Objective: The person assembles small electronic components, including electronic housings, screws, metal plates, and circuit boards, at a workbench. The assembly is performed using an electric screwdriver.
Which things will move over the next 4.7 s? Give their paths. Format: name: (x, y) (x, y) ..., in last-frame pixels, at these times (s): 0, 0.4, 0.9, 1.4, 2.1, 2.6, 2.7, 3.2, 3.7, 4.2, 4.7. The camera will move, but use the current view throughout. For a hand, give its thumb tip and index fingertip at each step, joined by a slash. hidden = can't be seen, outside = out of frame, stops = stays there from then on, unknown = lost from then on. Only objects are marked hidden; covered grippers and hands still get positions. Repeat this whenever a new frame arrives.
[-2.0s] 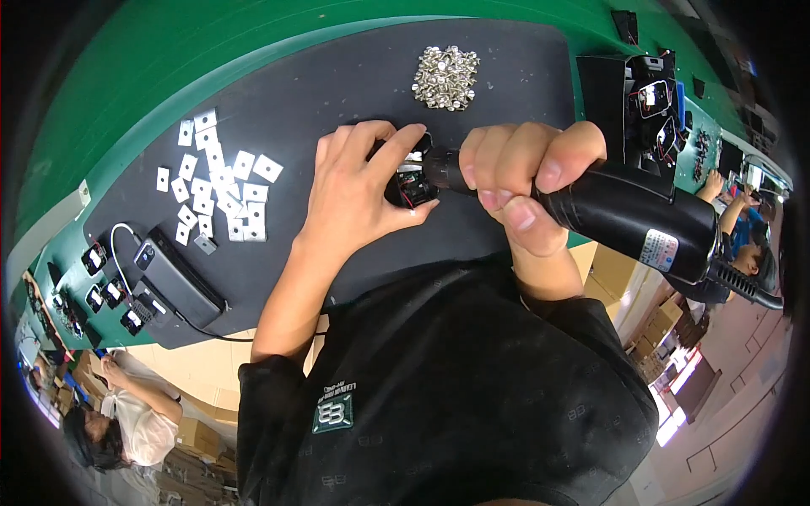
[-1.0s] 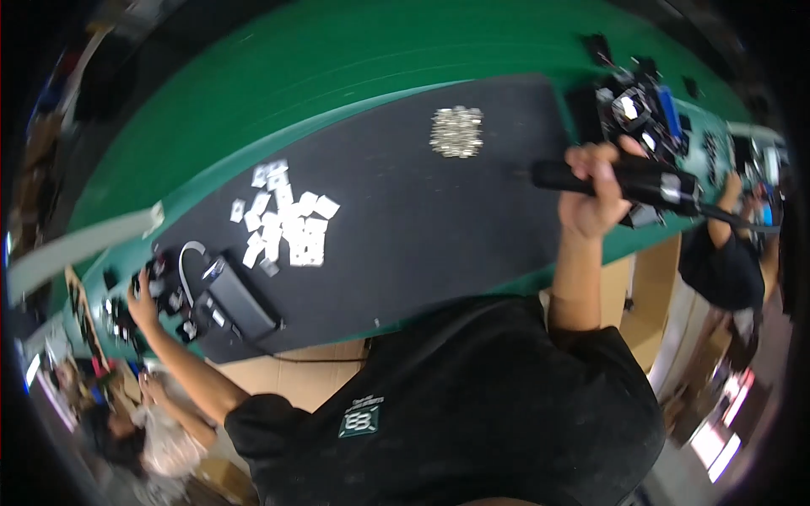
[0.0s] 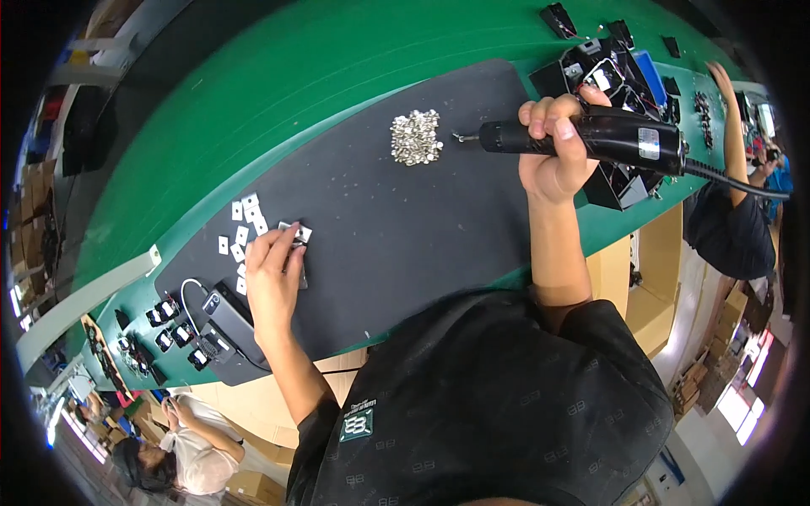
black electric screwdriver: (582, 137) (601, 161) (608, 204) (609, 208) (619, 213) (619, 208) (619, 210) (620, 210) (598, 176) (619, 192) (618, 205)
black electronic housing: (558, 20) (558, 20) (558, 20) (558, 20) (541, 21) (536, 18) (536, 18) (519, 14) (353, 242) (414, 238) (414, 235)
small square metal plate: (287, 229) (293, 236) (314, 170) (524, 10) (521, 17) (515, 14) (517, 16) (497, 13) hidden hidden hidden
left hand: (297, 251)/(292, 231) (306, 242)/(294, 224) (323, 173)/(316, 170) (533, 17)/(518, 12) (528, 18)/(515, 1) (522, 14)/(513, 3) (522, 13)/(513, 3) (503, 11)/outside (336, 230)/(326, 215) (409, 230)/(394, 194) (432, 216)/(425, 204)
right hand: (561, 125)/(587, 86) (582, 158)/(605, 119) (571, 213)/(593, 182) (570, 211)/(592, 179) (582, 220)/(603, 190) (584, 212)/(603, 185) (584, 213)/(602, 186) (583, 216)/(604, 188) (574, 199)/(578, 149) (598, 220)/(606, 158) (599, 230)/(605, 165)

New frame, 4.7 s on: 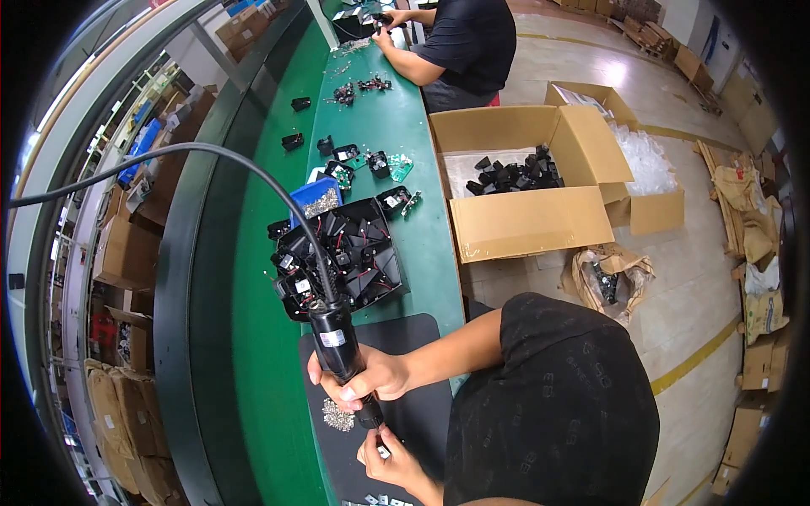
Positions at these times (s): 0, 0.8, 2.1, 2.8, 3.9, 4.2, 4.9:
black electric screwdriver: (344, 363) (346, 370) (348, 370) (368, 376) (380, 389) (367, 380) (354, 424)
black electronic housing: (382, 450) hidden hidden (379, 453) (379, 453) (379, 453) (397, 443)
small square metal plate: hidden hidden hidden hidden hidden (370, 450) (391, 442)
left hand: (383, 430)/(374, 431) (386, 434)/(379, 431) (392, 442)/(386, 434) (403, 444)/(393, 436) (407, 447)/(392, 446) (412, 457)/(348, 470) (413, 437)/(371, 440)
right hand: (346, 398)/(315, 379) (348, 394)/(318, 379) (349, 394)/(319, 380) (375, 411)/(339, 395) (381, 421)/(347, 403) (367, 406)/(344, 378) (360, 445)/(341, 422)

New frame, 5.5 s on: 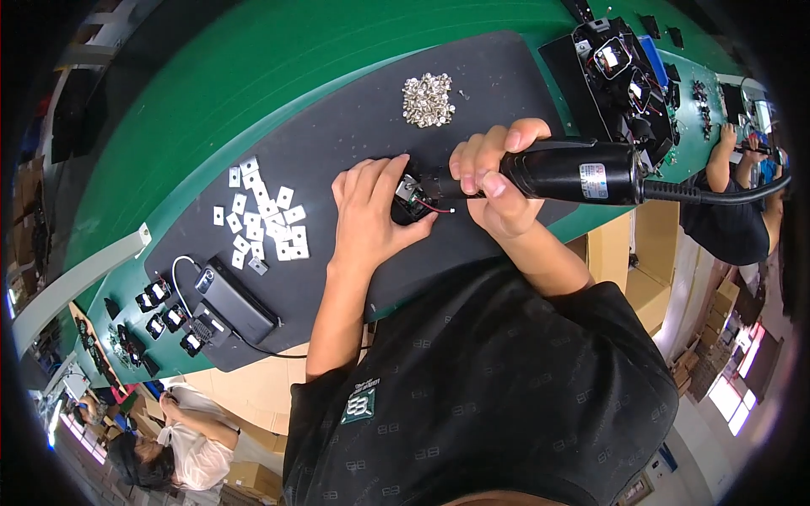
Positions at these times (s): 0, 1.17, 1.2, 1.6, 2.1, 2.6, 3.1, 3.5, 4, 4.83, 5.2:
black electric screwdriver: (538, 176) (498, 200) (498, 200) (481, 193) (574, 172) (590, 121) (571, 100) (610, 154) (616, 159) (572, 179) (569, 226)
black electronic housing: (409, 200) (416, 198) (417, 197) (415, 194) (172, 278) (174, 350) stops
small square metal plate: (406, 190) (400, 187) (401, 186) (269, 237) (157, 295) (160, 315) (165, 334) (169, 348) hidden hidden hidden
small square metal plate: (258, 266) (258, 266) (258, 266) (258, 266) (258, 266) (258, 266) (258, 266) (258, 266) (263, 255) outside outside
left hand: (427, 216)/(407, 159) (426, 218)/(408, 162) (427, 218)/(409, 162) (432, 215)/(408, 158) (190, 274)/(147, 281) (175, 343)/(164, 349) (203, 335)/(191, 329) (301, 262)/(271, 249) (274, 256)/(262, 259) (524, 1)/outside outside
right hand: (484, 183)/(515, 143) (446, 238)/(459, 193) (445, 238)/(461, 194) (469, 227)/(487, 163) (565, 178)/(585, 115) (557, 97)/(589, 79) (543, 78)/(573, 56) (614, 149)/(635, 107) (587, 163)/(597, 126) (576, 224)/(565, 175) (567, 255)/(561, 193)

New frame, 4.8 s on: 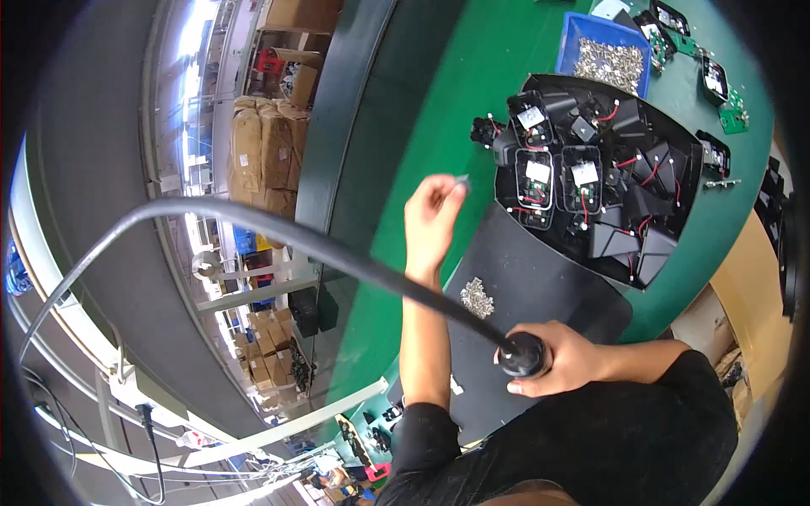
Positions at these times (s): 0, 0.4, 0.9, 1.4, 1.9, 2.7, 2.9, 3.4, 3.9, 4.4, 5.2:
black electric screwdriver: (523, 355) (526, 390) (541, 366) (548, 349) (544, 331) (527, 396) (527, 391) (530, 386) (535, 382) (537, 379) (523, 405)
black electronic housing: (486, 132) (486, 132) (492, 137) (472, 229) (477, 353) stops
small square metal plate: (462, 183) (483, 137) (490, 137) (486, 253) (474, 350) stops
left hand: (462, 189)/(459, 188) (482, 139)/(474, 138) (488, 138)/(474, 135) (467, 222)/(457, 208) (473, 350)/(464, 337) (524, 370)/(517, 359) (523, 369)/(517, 359) (524, 361)/(520, 349) (521, 358)/(524, 344) (526, 359)/(533, 344) (523, 373)/(529, 360)
right hand: (515, 394)/(503, 362) (525, 410)/(500, 376) (526, 396)/(505, 361) (528, 390)/(514, 360) (524, 360)/(515, 323) (522, 408)/(515, 365) (522, 402)/(515, 359) (523, 397)/(515, 351) (533, 396)/(524, 350) (541, 391)/(532, 344) (526, 425)/(512, 383)

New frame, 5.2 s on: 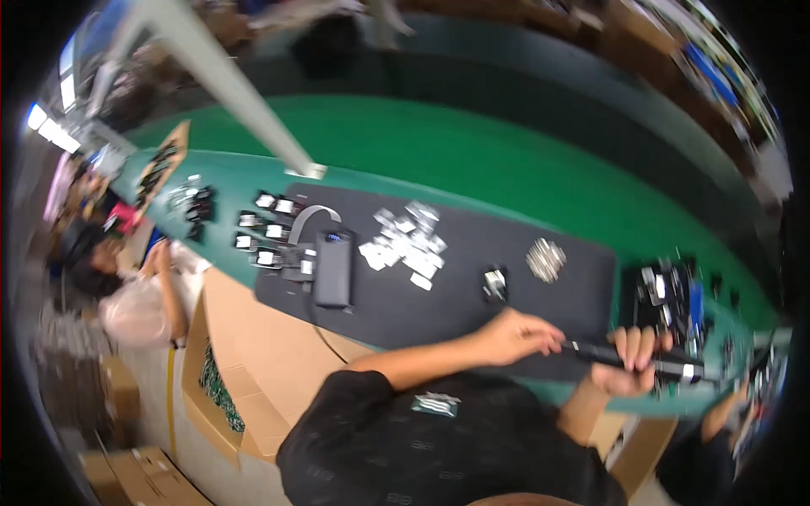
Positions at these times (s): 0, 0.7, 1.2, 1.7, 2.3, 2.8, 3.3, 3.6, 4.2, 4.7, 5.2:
black electric screwdriver: (637, 361) (630, 356) (630, 350) (631, 348) (626, 353) (619, 337) (595, 315) (592, 313) (586, 314) (572, 309) (607, 323)
black electronic housing: (495, 285) (495, 285) (495, 285) (495, 285) (495, 285) (489, 285) (505, 310) (507, 309) (509, 306) (504, 303) (312, 210)
small square metal plate: (495, 280) (495, 280) (495, 280) (495, 280) (495, 280) (491, 279) (505, 305) (506, 306) (508, 305) (505, 302) (311, 206)
left hand: (547, 341)/(558, 337) (529, 340)/(541, 335) (521, 339)/(536, 332) (527, 334)/(541, 327) (526, 339)/(541, 329) (489, 309)/(492, 256) (499, 331)/(515, 289) (500, 331)/(515, 289) (501, 332)/(517, 290) (502, 330)/(516, 287) (338, 219)/(310, 194)
right hand: (650, 372)/(668, 341) (638, 382)/(665, 348) (648, 375)/(669, 341) (644, 374)/(667, 342) (638, 382)/(665, 347) (615, 352)/(640, 325) (565, 311)/(589, 294) (562, 313)/(586, 294) (548, 311)/(574, 297) (537, 308)/(564, 295) (600, 330)/(624, 288)

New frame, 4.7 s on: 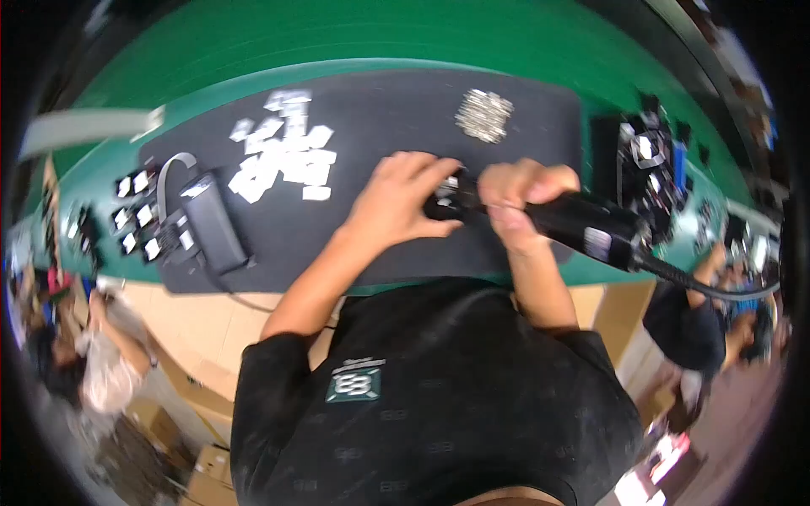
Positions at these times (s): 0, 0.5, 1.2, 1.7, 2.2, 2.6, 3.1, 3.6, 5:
black electric screwdriver: (557, 218) (604, 227) (607, 226) (610, 130) (609, 149) (591, 106) (606, 153) (538, 169) hidden
black electronic housing: (447, 195) (157, 177) (136, 153) (136, 142) hidden hidden hidden hidden hidden
small square metal plate: (448, 186) (158, 169) hidden hidden hidden hidden hidden hidden hidden
small square metal plate: (316, 192) (316, 192) (316, 192) (316, 192) (323, 201) (365, 202) (403, 167) hidden hidden
left hand: (453, 221)/(460, 164) (192, 165)/(151, 155) (134, 145)/(106, 149) (318, 207)/(302, 188) (319, 200)/(305, 194) (360, 202)/(353, 197) (386, 170)/(369, 166) (575, 99)/(570, 88) (620, 86)/(617, 77)
right hand: (500, 216)/(542, 194) (594, 237)/(627, 179) (586, 221)/(622, 186) (587, 104)/(617, 97) (580, 129)/(602, 116) (565, 87)/(588, 82) (575, 148)/(591, 125) (517, 192)/(537, 153) (523, 245)/(534, 204)

